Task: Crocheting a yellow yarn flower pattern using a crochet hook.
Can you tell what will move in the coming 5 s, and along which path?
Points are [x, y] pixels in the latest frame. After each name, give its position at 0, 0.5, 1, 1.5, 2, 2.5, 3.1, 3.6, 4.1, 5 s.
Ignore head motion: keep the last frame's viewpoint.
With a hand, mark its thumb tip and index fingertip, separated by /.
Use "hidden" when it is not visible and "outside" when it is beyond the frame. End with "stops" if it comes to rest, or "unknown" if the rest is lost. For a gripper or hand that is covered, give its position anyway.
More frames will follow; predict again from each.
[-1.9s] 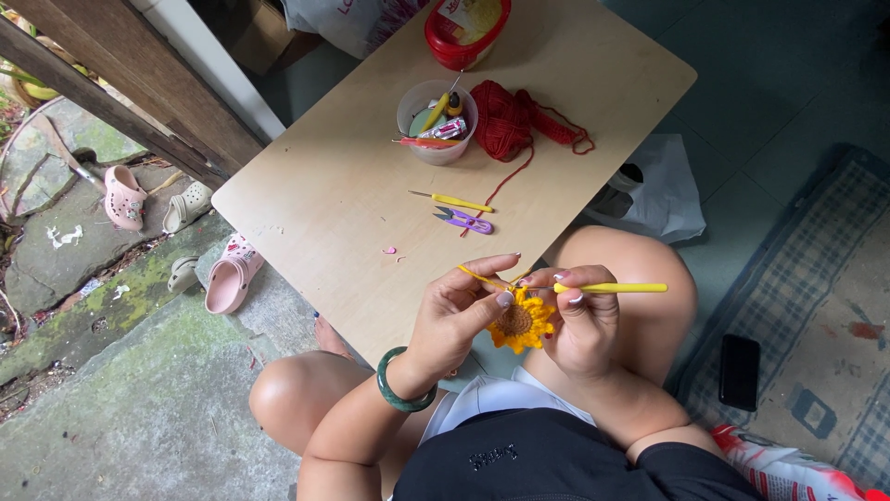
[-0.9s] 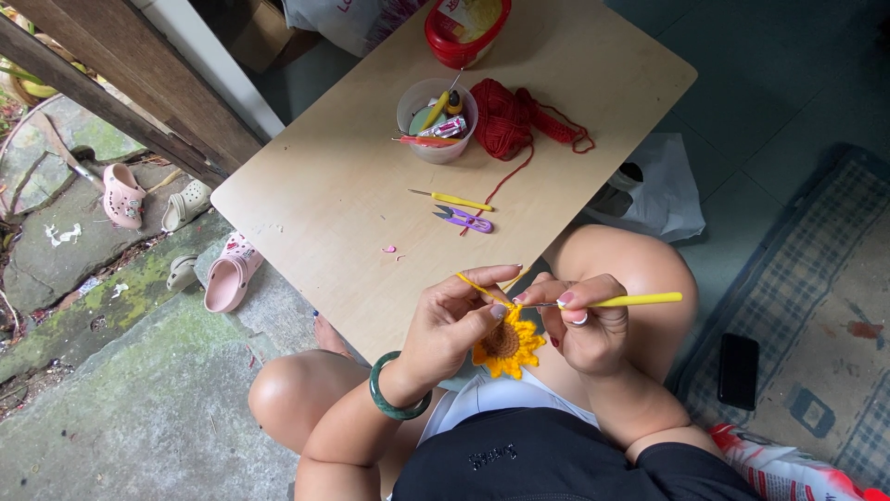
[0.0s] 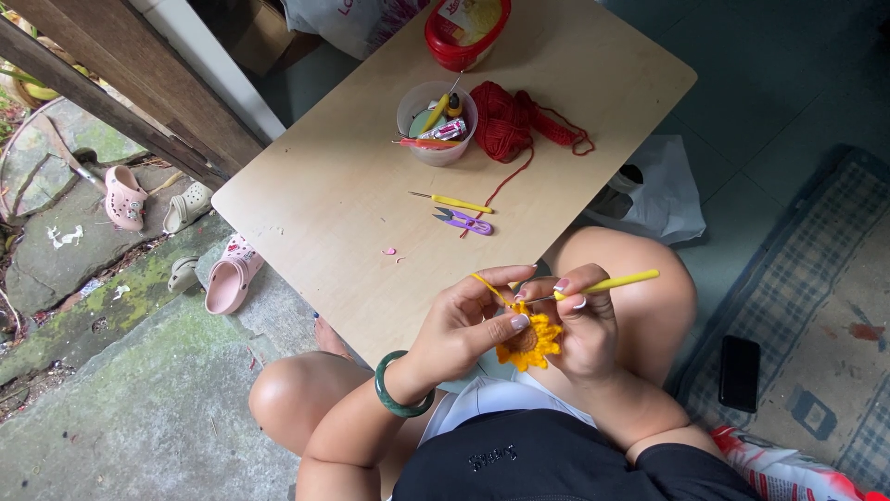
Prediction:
yellow-handled crochet hook: [590, 288] [576, 343] [598, 316] [590, 276] [598, 338] [592, 281] [605, 297] [562, 358] [607, 288] [616, 272]
yellow crocheted flower with brown center: [526, 338] [513, 330] [504, 337] [500, 336] [514, 355] [504, 337] [489, 352] [512, 340] [487, 352] [534, 291]
left hand: [534, 331]/[533, 268] [519, 310]/[525, 267] [510, 320]/[503, 242] [508, 321]/[514, 259] [526, 339]/[539, 264] [516, 322]/[526, 250] [500, 336]/[533, 267] [521, 316]/[517, 239] [500, 330]/[531, 273] [521, 302]/[525, 245]
right hand: [576, 300]/[566, 295] [531, 324]/[528, 322] [569, 317]/[561, 311] [585, 287]/[571, 281] [550, 339]/[556, 331] [583, 293]/[570, 291] [579, 308]/[577, 297] [528, 323]/[529, 332] [585, 300]/[584, 293] [596, 281]/[586, 270]

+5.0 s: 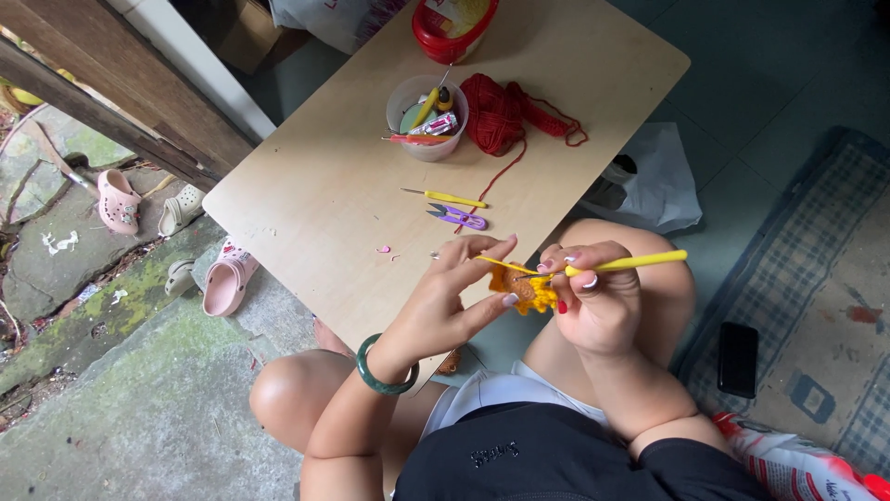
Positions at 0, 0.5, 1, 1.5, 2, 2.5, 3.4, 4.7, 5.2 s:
yellow-handled crochet hook: [606, 266] [546, 245] [537, 240] [545, 266] [562, 292] [567, 309] [573, 348] [587, 320] [592, 295]
yellow crocheted flower with brown center: [524, 288] [471, 309] [454, 307] [441, 321] [458, 318] [466, 321] [482, 330] [486, 348] [468, 347]
left hand: [511, 299]/[514, 242] [485, 300]/[473, 234] [464, 289]/[466, 251] [453, 302]/[464, 263] [461, 309]/[457, 289] [469, 309]/[464, 289] [482, 309]/[479, 284] [489, 329]/[479, 250] [479, 329]/[479, 257]
right hand: [587, 276]/[577, 264] [512, 260]/[503, 255] [509, 251]/[501, 249] [514, 291]/[503, 286] [519, 315]/[511, 294] [523, 325]/[518, 303] [524, 351]/[522, 330] [555, 332]/[550, 313] [564, 312]/[552, 297]

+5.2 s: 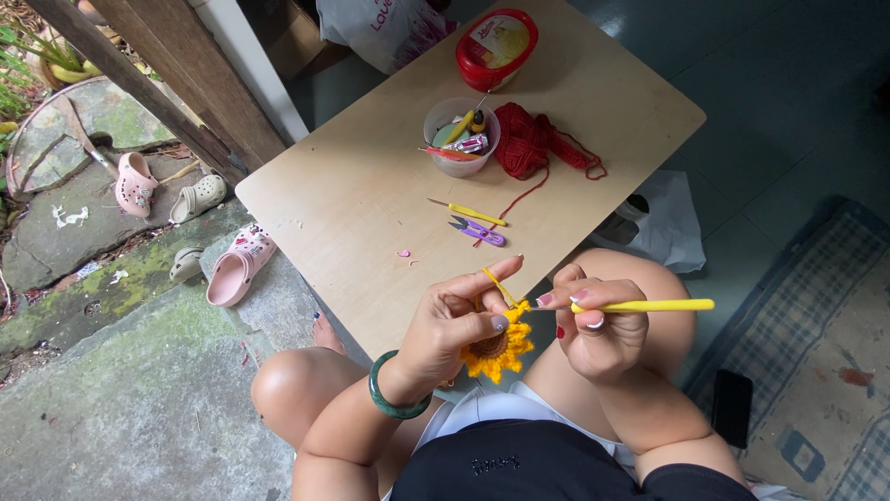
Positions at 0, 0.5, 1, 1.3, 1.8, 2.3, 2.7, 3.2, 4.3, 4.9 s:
yellow-handled crochet hook: [620, 306] [609, 278] [600, 292] [611, 298] [609, 289] [598, 302] [590, 282] [597, 295] [571, 268] [577, 328]
yellow crocheted flower with brown center: [494, 345] [506, 334] [507, 321] [499, 320] [495, 302] [498, 310] [502, 321] [498, 333] [499, 326] [510, 308]
left hand: [507, 329]/[513, 262] [516, 321]/[529, 287] [528, 299]/[525, 289] [524, 314]/[519, 291] [523, 293]/[513, 268] [521, 299]/[517, 266] [517, 307]/[518, 253] [513, 325]/[527, 263] [513, 324]/[529, 271] [531, 304]/[520, 248]
right hand: [593, 319]/[581, 306] [595, 292]/[577, 283] [569, 296]/[552, 289] [584, 307]/[568, 299] [584, 298]/[570, 288] [571, 305]/[562, 296] [584, 291]/[569, 287] [581, 306]/[571, 300] [571, 275]/[557, 280] [542, 314]/[537, 309]

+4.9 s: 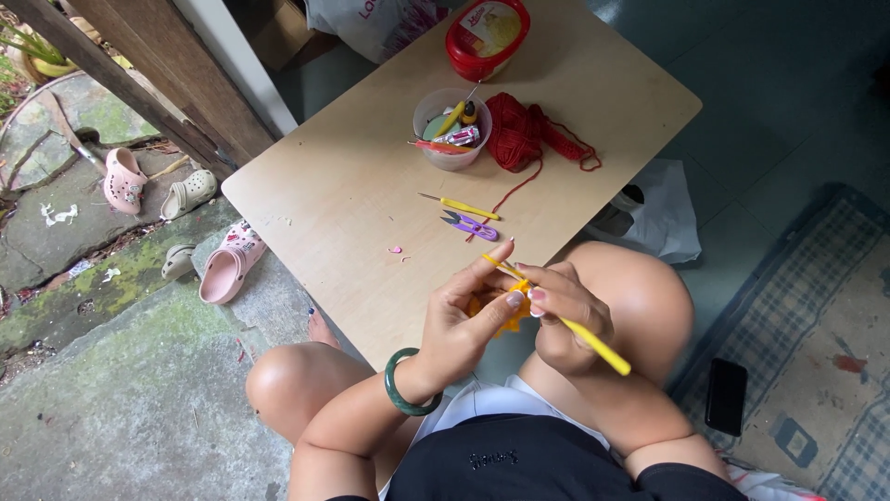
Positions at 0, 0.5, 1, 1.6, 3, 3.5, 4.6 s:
yellow-handled crochet hook: [570, 324] [594, 276] [592, 266] [587, 265] [587, 264] [586, 254] [601, 304]
yellow crocheted flower with brown center: [502, 305] [519, 311] [518, 317] [529, 320] [536, 305] [524, 311] [503, 319]
left hand: [523, 300]/[512, 242] [516, 307]/[512, 251] [512, 306]/[499, 241] [520, 315]/[505, 234] [524, 315]/[505, 231] [519, 306]/[507, 227] [499, 312]/[496, 237]
right hand: [534, 311]/[530, 305] [586, 281]/[573, 274] [577, 272]/[564, 268] [573, 272]/[563, 268] [569, 277]/[558, 276] [574, 266]/[560, 267] [557, 321]/[543, 313]

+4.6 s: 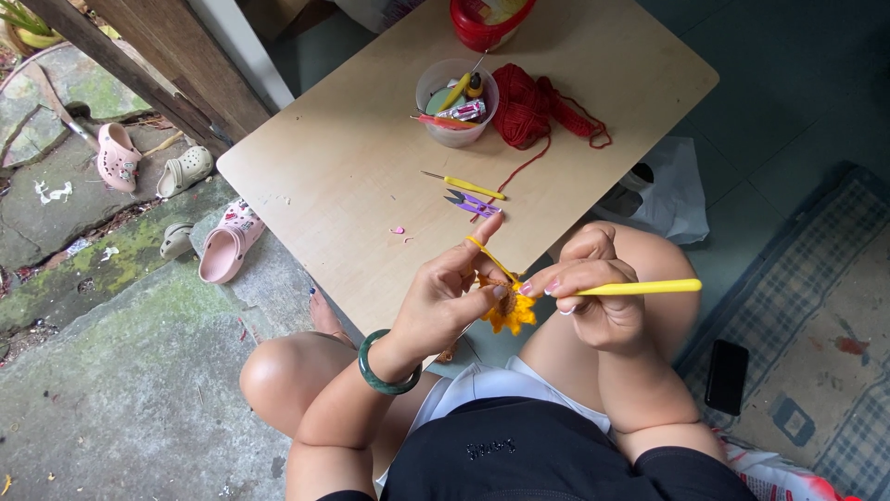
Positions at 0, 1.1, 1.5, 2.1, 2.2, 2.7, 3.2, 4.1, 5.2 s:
yellow-handled crochet hook: [612, 289] [609, 328] [589, 347] [592, 380] [588, 384] [615, 295] [617, 329] [580, 398] [585, 376]
yellow crocheted flower with brown center: [508, 303] [511, 297] [503, 289] [518, 294] [515, 288] [517, 295] [516, 299] [528, 295] [523, 303]
left hand: [503, 296]/[501, 218] [506, 293]/[496, 232] [505, 290]/[487, 231] [499, 298]/[485, 250] [504, 298]/[481, 239] [507, 292]/[491, 232] [502, 299]/[478, 240] [508, 308]/[493, 282] [513, 312]/[450, 216]
right hand: [565, 308]/[550, 298] [563, 333]/[556, 313] [540, 327]/[543, 317] [553, 359]/[551, 348] [548, 360]/[547, 351] [592, 310]/[572, 302] [586, 342]/[574, 323] [559, 341]/[550, 357] [547, 334]/[548, 340]

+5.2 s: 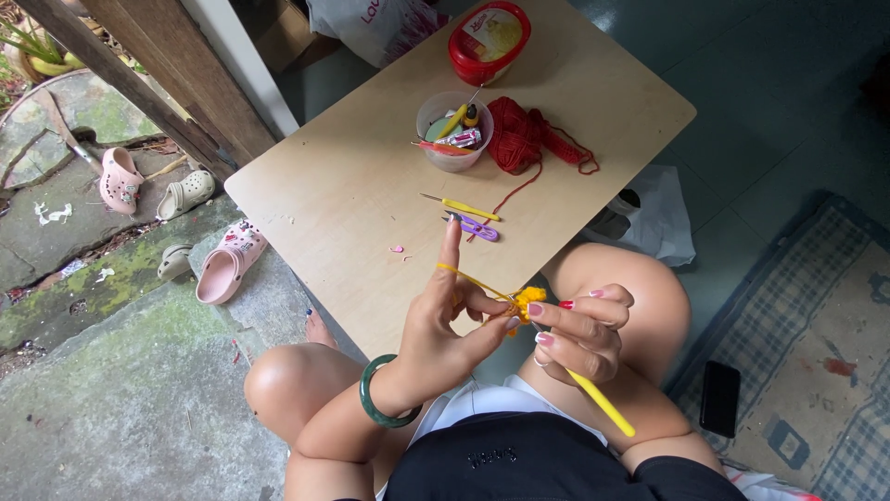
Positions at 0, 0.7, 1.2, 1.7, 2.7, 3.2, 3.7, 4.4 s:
yellow-handled crochet hook: [580, 379] [588, 372] [600, 368] [597, 359] [605, 291] [615, 321] [629, 306] [624, 308]
yellow crocheted flower with brown center: [520, 308] [533, 331] [539, 327] [517, 310] [508, 305] [495, 287] [517, 307] [508, 303]
left hand: [511, 318]/[453, 226] [524, 344]/[494, 226] [531, 347]/[497, 232] [509, 311]/[446, 209] [511, 297]/[479, 221] [514, 310]/[498, 216] [540, 332]/[534, 249] [526, 316]/[505, 228]
right hand: [543, 340]/[544, 344] [558, 355]/[556, 349] [562, 360]/[564, 346] [549, 347]/[556, 335] [572, 297]/[558, 287] [577, 335]/[563, 311] [608, 312]/[595, 302] [601, 313]/[589, 306]

